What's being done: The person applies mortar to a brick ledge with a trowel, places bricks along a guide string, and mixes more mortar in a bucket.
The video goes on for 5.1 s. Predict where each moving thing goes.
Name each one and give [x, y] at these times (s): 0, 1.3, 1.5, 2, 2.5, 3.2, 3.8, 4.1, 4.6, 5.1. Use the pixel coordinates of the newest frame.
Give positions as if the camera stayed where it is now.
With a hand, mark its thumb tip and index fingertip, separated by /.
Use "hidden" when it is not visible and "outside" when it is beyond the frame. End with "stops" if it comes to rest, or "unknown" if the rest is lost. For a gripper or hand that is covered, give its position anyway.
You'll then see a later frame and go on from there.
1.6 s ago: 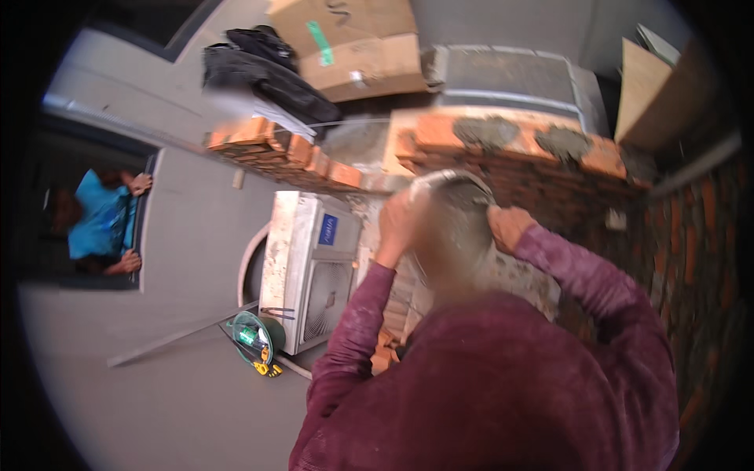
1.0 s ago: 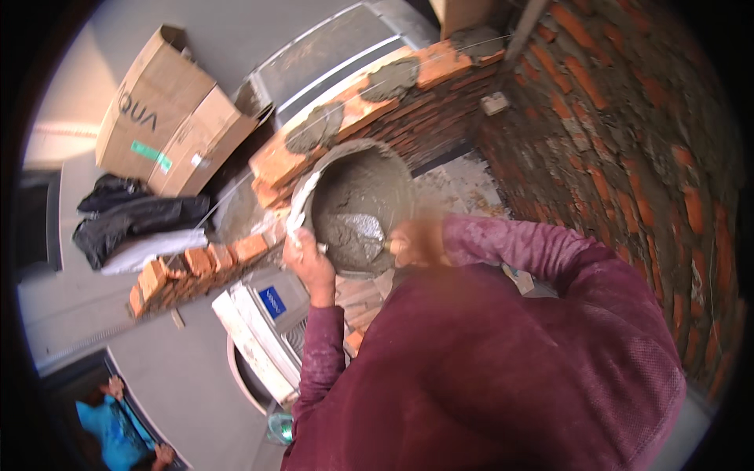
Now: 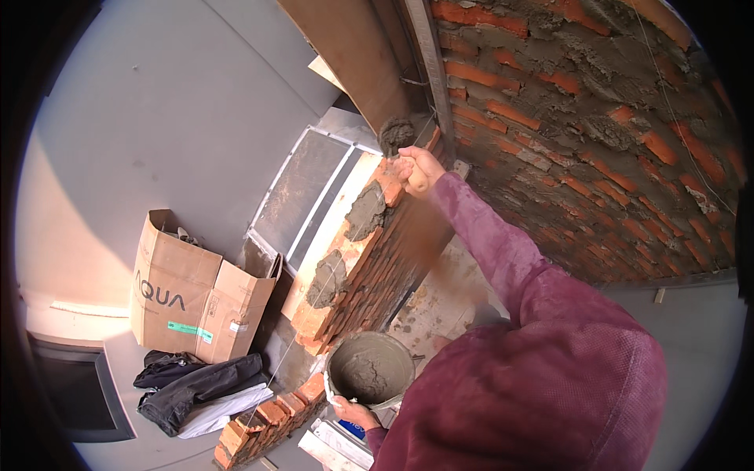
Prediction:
mortar-coated bucket with white wrapped handle: [369, 370] [380, 368] [378, 372] [381, 374] [379, 375] [390, 406] [394, 415] [387, 386] [388, 344] [397, 352]
pointed steel trowel with wooden handle: [401, 146] [422, 170] [427, 179] [413, 223] [373, 352] [394, 386] [410, 401] [410, 386] [398, 239] [384, 145]
left hand: [333, 397]/[340, 394] [346, 394]/[353, 393] [346, 399]/[353, 395] [346, 406]/[354, 404] [330, 397]/[342, 393] [342, 403]/[345, 401] [346, 418]/[351, 405] [346, 418]/[348, 405] [356, 387]/[362, 377] [370, 393]/[372, 386]
right hand: [398, 153]/[394, 161] [434, 170]/[440, 184] [441, 190]/[444, 204] [427, 253]/[426, 264] [419, 332]/[408, 327] [431, 380]/[423, 371] [451, 405]/[453, 398] [453, 384]/[444, 381] [463, 221]/[447, 225] [418, 132]/[420, 128]

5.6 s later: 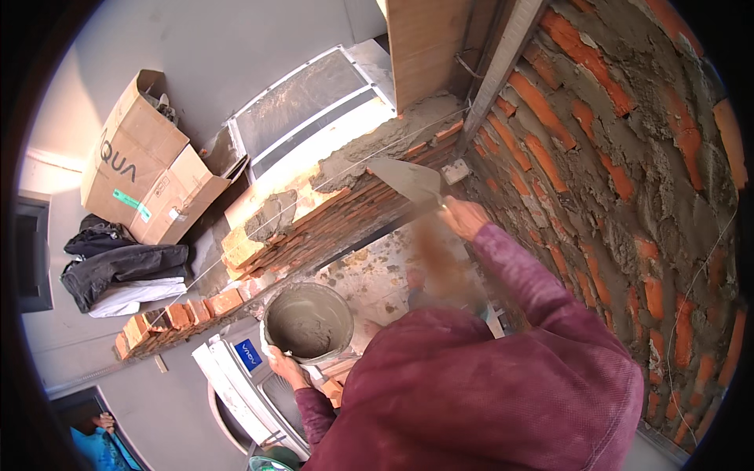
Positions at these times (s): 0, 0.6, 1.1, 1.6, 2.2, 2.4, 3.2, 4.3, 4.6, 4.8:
mortar-coated bucket with white wrapped handle: [307, 321] [290, 328] [259, 359] [235, 371] [234, 374] [233, 381] [223, 391] [259, 344] [288, 308] [303, 315]
pointed steel trowel with wooden handle: [415, 185] [431, 210] [264, 368] [253, 372] [225, 361] [234, 367] [226, 369] [281, 348] [310, 322] [341, 250]
left hand: [269, 346]/[275, 341] [243, 352]/[258, 355] [207, 373]/[213, 356] [191, 388]/[193, 372] [192, 389]/[197, 375] [192, 393]/[199, 381] [181, 406]/[184, 388] [211, 373]/[229, 378] [237, 355]/[256, 352] [256, 350]/[269, 344]
right hand: [440, 215]/[449, 208] [465, 241]/[465, 231] [297, 350]/[283, 339] [286, 359]/[267, 347] [266, 356]/[249, 345] [268, 357]/[252, 343] [262, 364]/[241, 350] [310, 354]/[317, 352] [358, 326]/[350, 328] [411, 263]/[392, 260]

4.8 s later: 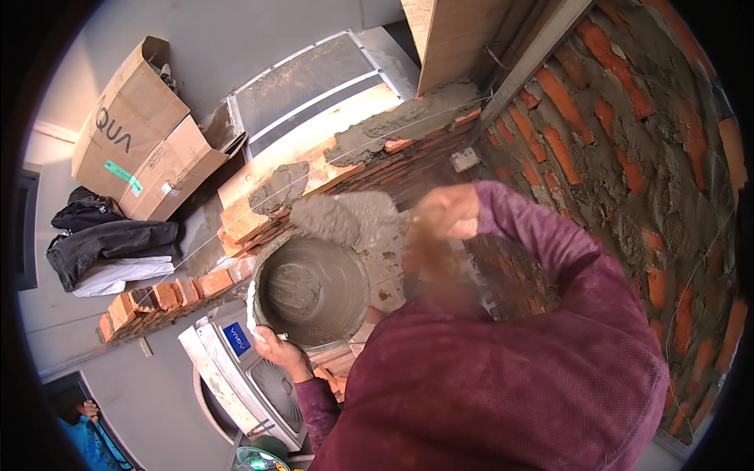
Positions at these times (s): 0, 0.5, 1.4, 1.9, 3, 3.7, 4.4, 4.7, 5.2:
mortar-coated bucket with white wrapped handle: [310, 290] [297, 319] [276, 340] [278, 352] [247, 326] [452, 286] [456, 354] [448, 346] [442, 339]
pointed steel trowel with wooden handle: [363, 219] [459, 87] [469, 121] [470, 122] [415, 161] [455, 370] [445, 413] [444, 411] [470, 414]
left hand: [258, 327]/[271, 321] [255, 357]/[268, 356] [249, 361]/[257, 369] [252, 377]/[262, 379] [225, 346]/[237, 349] [400, 270]/[398, 275] [412, 345]/[409, 342] [414, 345]/[415, 321] [406, 349]/[406, 340]
right hand: [438, 237]/[415, 233] [501, 105]/[502, 101] [486, 142]/[496, 158] [487, 149]/[494, 159] [412, 181]/[396, 189] [434, 385]/[436, 386] [425, 412]/[428, 412] [420, 412]/[422, 412] [440, 417]/[441, 419]

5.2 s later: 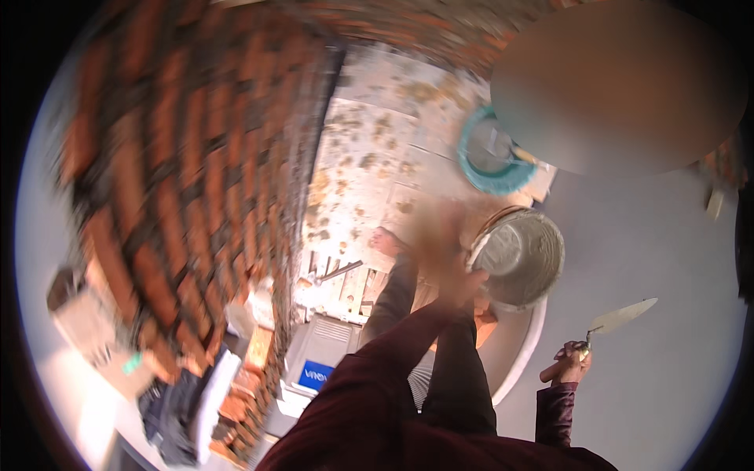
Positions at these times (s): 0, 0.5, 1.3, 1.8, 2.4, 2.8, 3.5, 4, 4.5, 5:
mortar-coated bucket with white wrapped handle: [518, 258] [234, 455] outside [328, 454] [309, 460] [309, 460] [309, 460] [309, 460] hidden hidden
pointed steel trowel with wooden handle: [613, 320] [519, 168] [435, 183] [276, 283] hidden [83, 56] outside [178, 246] [185, 174] [103, 166]
orange-brown mortar bucket: [501, 219] [229, 320] [331, 439] [332, 422] [316, 442] [316, 442] [316, 442] [316, 442] [316, 442] hidden
left hand: [481, 274]/[473, 256] [315, 358]/[305, 349] [341, 438]/[342, 444] [344, 427]/[348, 418] [371, 345]/[378, 336] [354, 340]/[364, 332] [307, 327]/[321, 316] [300, 343]/[314, 332] [295, 328]/[309, 318] [281, 323]/[295, 314]
right hand: [575, 348]/[577, 346] [575, 211]/[575, 201] [493, 221]/[503, 210] [435, 382]/[494, 314] unknown

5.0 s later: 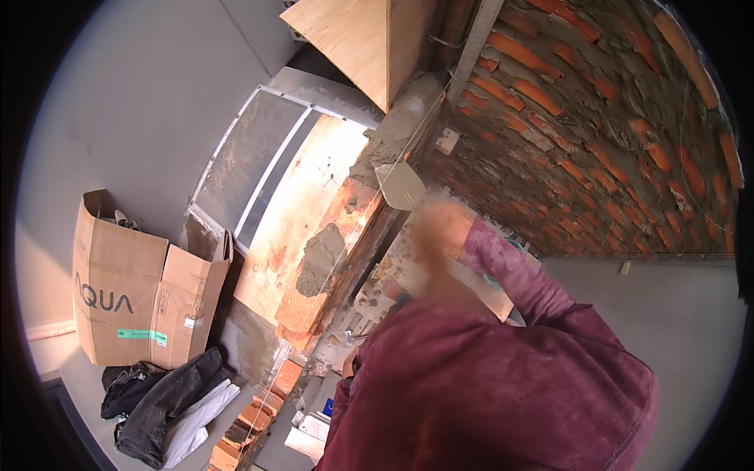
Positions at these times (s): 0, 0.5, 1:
pointed steel trowel with wooden handle: [403, 188] [392, 203] [416, 181]
left hand: [353, 348]/[361, 346] [352, 346]/[365, 344] [360, 328]/[367, 328]
right hand: [426, 212]/[434, 223] [431, 235]/[437, 228] [445, 197]/[459, 199]

